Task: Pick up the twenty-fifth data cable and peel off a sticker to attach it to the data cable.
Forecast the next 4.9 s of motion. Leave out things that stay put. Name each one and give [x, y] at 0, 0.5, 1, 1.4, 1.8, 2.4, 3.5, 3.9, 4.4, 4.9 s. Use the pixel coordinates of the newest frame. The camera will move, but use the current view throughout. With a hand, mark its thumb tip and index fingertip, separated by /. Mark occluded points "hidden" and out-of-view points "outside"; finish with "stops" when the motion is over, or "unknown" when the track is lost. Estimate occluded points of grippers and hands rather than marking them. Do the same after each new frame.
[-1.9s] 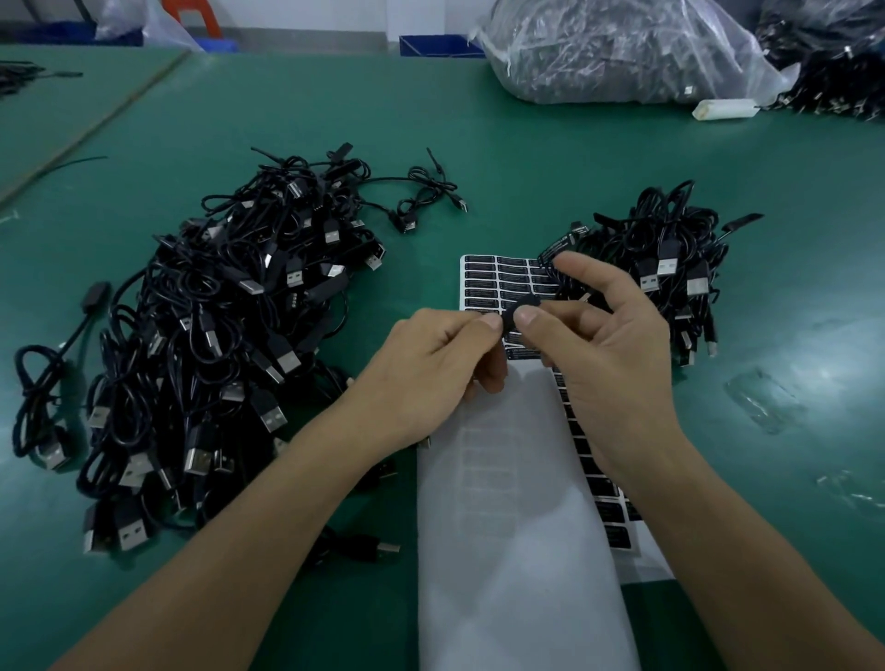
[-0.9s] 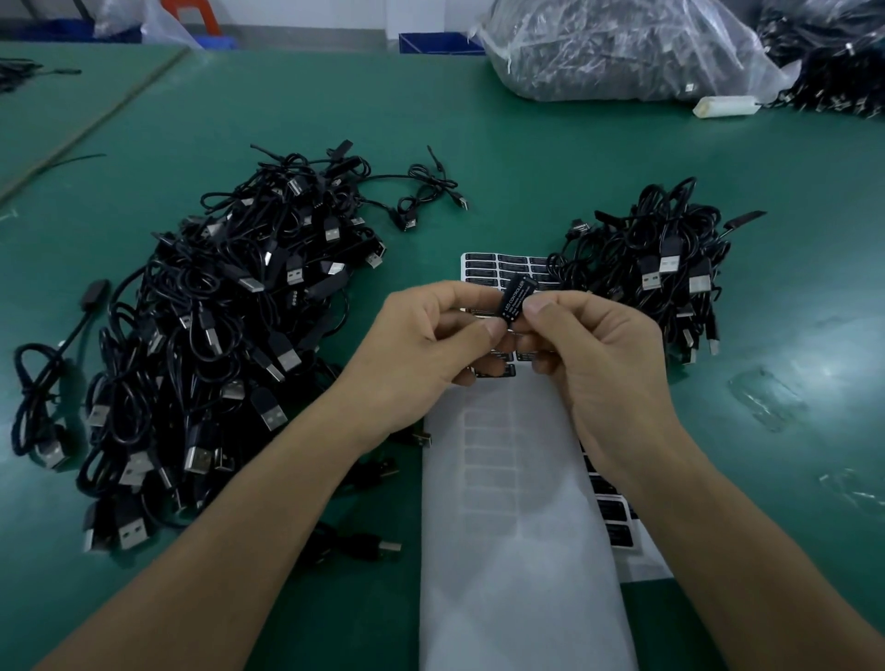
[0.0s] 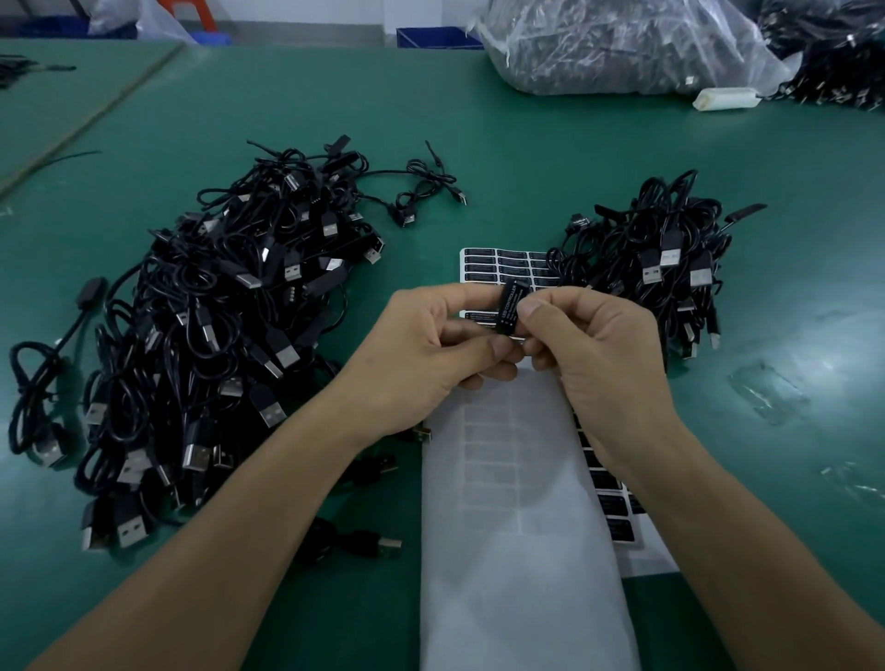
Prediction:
black USB data cable: [507, 314] [509, 316] [508, 316] [508, 317] [506, 317] [508, 318] [500, 319] [502, 304] [508, 337] [506, 288]
small black label sticker: [512, 306] [512, 307] [510, 308] [511, 308] [509, 309] [510, 311] [504, 306] [503, 297] [504, 292] [505, 287]
left hand: [514, 342]/[532, 298] [514, 343]/[522, 315] [513, 342]/[521, 316] [515, 342]/[521, 318] [517, 342]/[520, 320] [519, 346]/[515, 325] [499, 326]/[508, 330] [496, 323]/[505, 326] [503, 333]/[509, 338] [514, 310]/[495, 329]
right hand: [518, 301]/[511, 317] [517, 303]/[512, 320] [517, 303]/[513, 323] [518, 304]/[511, 322] [514, 305]/[510, 323] [514, 308]/[511, 320] [508, 313]/[504, 326] [508, 308]/[548, 291] [501, 304]/[510, 310] [526, 296]/[500, 331]

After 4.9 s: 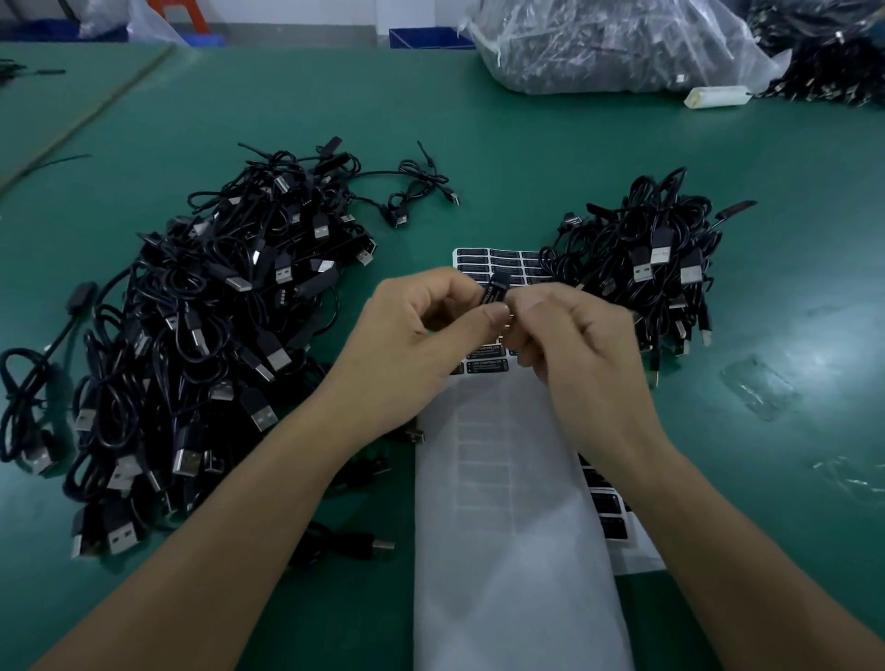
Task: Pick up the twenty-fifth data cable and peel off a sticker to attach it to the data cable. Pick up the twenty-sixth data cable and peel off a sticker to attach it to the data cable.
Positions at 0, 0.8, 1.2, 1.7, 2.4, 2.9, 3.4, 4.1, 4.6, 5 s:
black USB data cable: [496, 288] [452, 316] [507, 346] [643, 280] stops
black USB data cable: hidden [380, 429] [380, 429] [380, 429] [387, 431] [412, 351] [422, 194] [366, 193] [414, 297] [497, 388]
left hand: [506, 309]/[488, 329] [470, 230]/[472, 254] [354, 194]/[400, 217] [387, 247]/[399, 255] [374, 455]/[402, 398] [408, 355]/[394, 348] [424, 137]/[405, 117] [313, 155]/[287, 160] [382, 191]/[386, 164] [478, 304]/[445, 348]
right hand: [517, 296]/[492, 331] [422, 364]/[420, 354] [508, 267]/[504, 279] [651, 143]/[698, 123] [482, 328]/[478, 347] [481, 326]/[475, 345] [458, 327]/[467, 310] [429, 364]/[419, 370] [488, 290]/[470, 300] [487, 319]/[473, 280]

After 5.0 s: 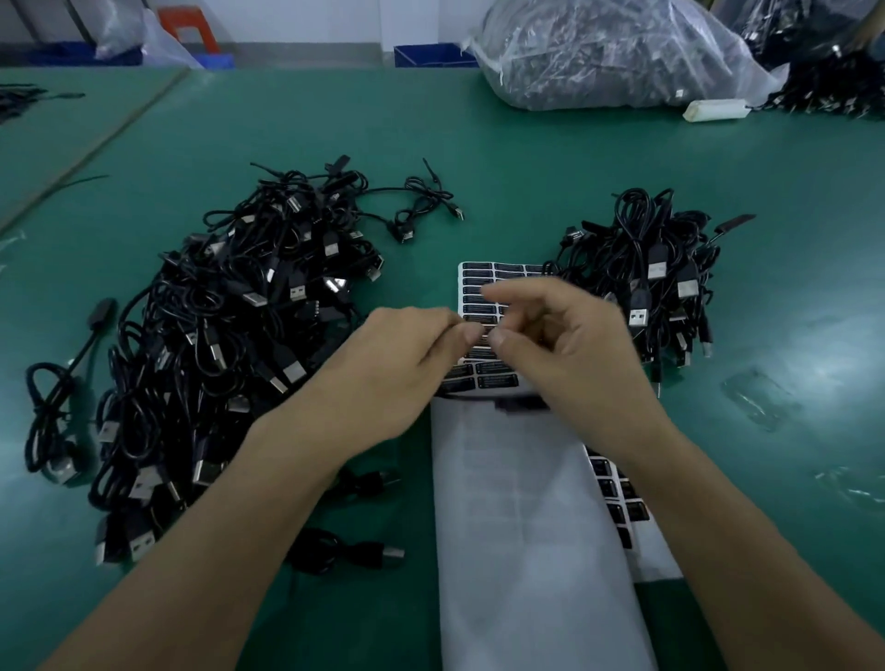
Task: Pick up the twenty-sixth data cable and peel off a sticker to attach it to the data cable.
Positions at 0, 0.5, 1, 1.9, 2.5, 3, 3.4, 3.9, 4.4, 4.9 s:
black USB data cable: [501, 403] [508, 463] [477, 332] [478, 306] [456, 294] [459, 302] [455, 302] [455, 303] [408, 280] [425, 284]
small black label sticker: [498, 380] [498, 380] [498, 380] [498, 380] hidden hidden hidden hidden [468, 342] [485, 349]
white sticker backing sheet: [531, 523] [531, 523] [529, 519] [501, 512] [520, 508] [515, 510] [537, 507] [525, 509] [529, 519] [532, 523]
left hand: [482, 319]/[451, 361] [517, 484]/[487, 447] [464, 341]/[481, 348] [476, 310]/[449, 354] [504, 359]/[445, 339] [499, 368]/[445, 350] [502, 368]/[447, 350] [484, 362]/[435, 344] [443, 332]/[403, 324] [470, 338]/[419, 329]
right hand: [491, 333]/[477, 296] [511, 332]/[493, 330] [485, 395]/[526, 324] [502, 315]/[524, 334] [497, 334]/[509, 314] [501, 339]/[507, 316] [498, 353]/[501, 314] [491, 352]/[499, 319] [512, 363]/[528, 312] [472, 353]/[492, 350]

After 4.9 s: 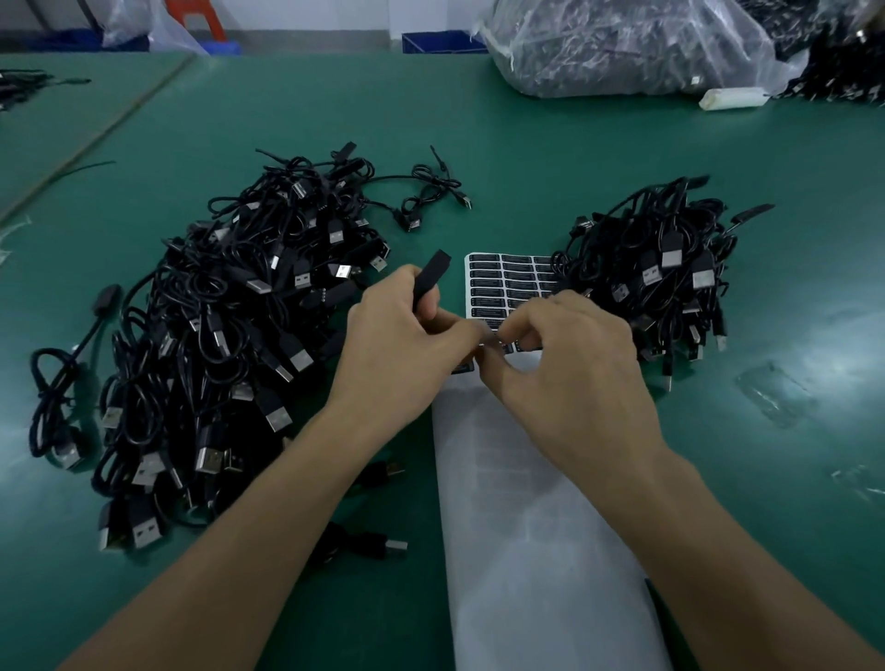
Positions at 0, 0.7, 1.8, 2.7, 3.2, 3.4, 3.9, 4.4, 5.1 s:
black USB data cable: [431, 273] [436, 272] [497, 299] [499, 308] [498, 315] [498, 315] [496, 315] [495, 316] [494, 322]
small black label sticker: [492, 339] [497, 308] [540, 227] [506, 295] [503, 301] [503, 302] [501, 301] [499, 303] [498, 308]
left hand: [477, 329]/[425, 318] [485, 339]/[434, 317] [477, 302]/[473, 356] [482, 323]/[493, 309] [491, 339]/[507, 311] [495, 337]/[510, 314] [495, 334]/[509, 315] [493, 337]/[504, 319] [500, 340]/[503, 323]
right hand: [479, 344]/[499, 342] [502, 311]/[494, 320] [504, 297]/[540, 232] [508, 298]/[503, 305] [510, 296]/[500, 308] [510, 300]/[503, 309] [507, 299]/[500, 310] [507, 301]/[498, 315] [504, 303]/[497, 318]

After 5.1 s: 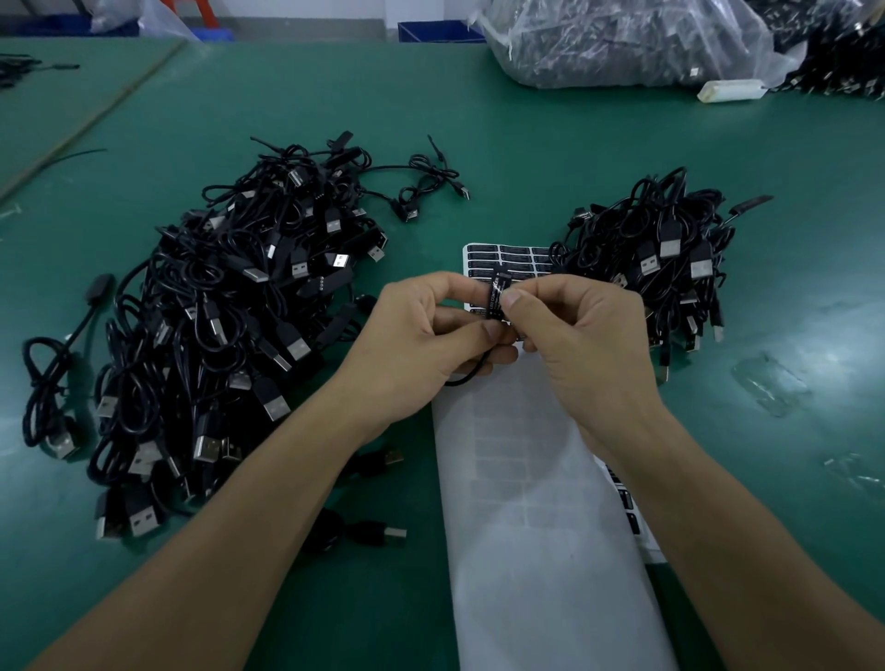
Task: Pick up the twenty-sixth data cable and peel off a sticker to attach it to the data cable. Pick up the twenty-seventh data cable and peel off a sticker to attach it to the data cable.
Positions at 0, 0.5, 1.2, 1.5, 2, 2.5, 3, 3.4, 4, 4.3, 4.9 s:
black USB data cable: [494, 310] [490, 340] [488, 355] [483, 358] [464, 277] [674, 151] [644, 209] [656, 211] stops
left hand: [500, 328]/[502, 311] [498, 318]/[500, 315] [493, 324]/[500, 324] [515, 315]/[496, 331] [442, 153]/[437, 165] [348, 188]/[364, 196] [387, 346]/[409, 309] [314, 258]/[298, 215] [290, 250]/[276, 267] [244, 286]/[263, 275] [255, 243]/[279, 247]
right hand: [504, 291]/[497, 305] [506, 296]/[497, 304] [489, 293]/[499, 280] [523, 264]/[507, 311] [436, 337]/[427, 329] [656, 129]/[674, 118] [605, 185]/[597, 186] [471, 327]/[461, 344] [474, 327]/[463, 342] [475, 329]/[465, 345] [479, 322]/[469, 338]

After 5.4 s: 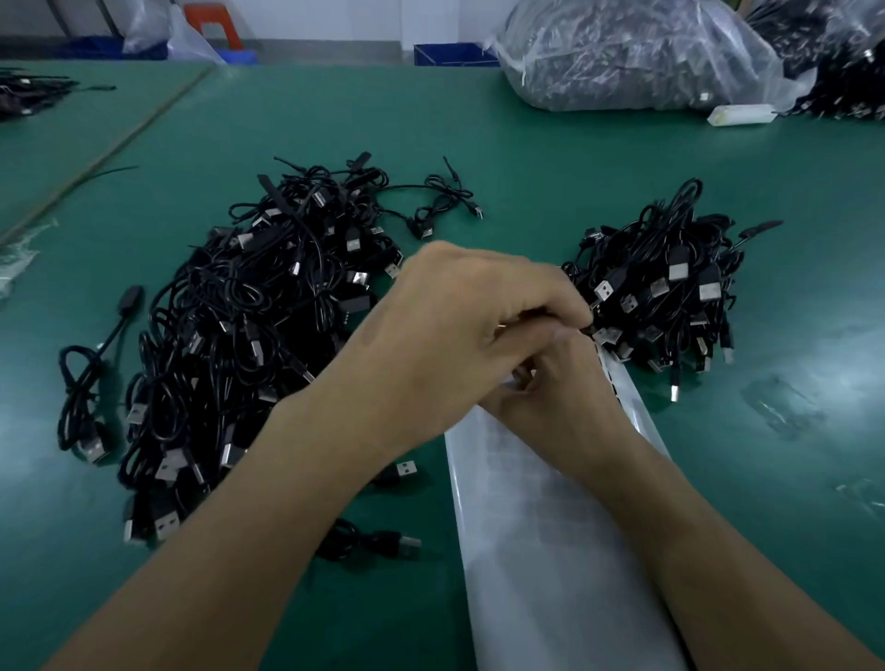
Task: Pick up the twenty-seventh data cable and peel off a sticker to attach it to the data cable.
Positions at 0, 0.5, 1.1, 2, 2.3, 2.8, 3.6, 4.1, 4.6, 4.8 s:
black USB data cable: hidden [538, 346] [376, 374] [456, 301] [449, 299] [423, 273] [461, 287] [447, 282] [424, 275] [425, 281]
small black label sticker: [463, 376] [463, 376] [463, 376] [463, 376] [463, 376] [476, 352] hidden hidden [496, 341] [493, 342]
white sticker backing sheet: [552, 519] [552, 519] [552, 519] [514, 519] [511, 518] [512, 499] [510, 498] [510, 497] [539, 514] [539, 515]
left hand: [551, 319]/[573, 314] [461, 234]/[462, 326] [362, 193]/[417, 223] [462, 306]/[445, 342] [485, 382]/[438, 342] [472, 340]/[419, 315] [480, 362]/[440, 334] [467, 342]/[429, 323] [465, 335]/[420, 307] [471, 338]/[422, 314]
right hand: [464, 362]/[488, 370] [504, 319]/[506, 281] [477, 356]/[460, 299] [472, 385]/[481, 322] [498, 347]/[502, 318] [505, 356]/[504, 303] [505, 344]/[504, 301] [512, 341]/[512, 297] [507, 358]/[515, 304] [486, 372]/[489, 331]

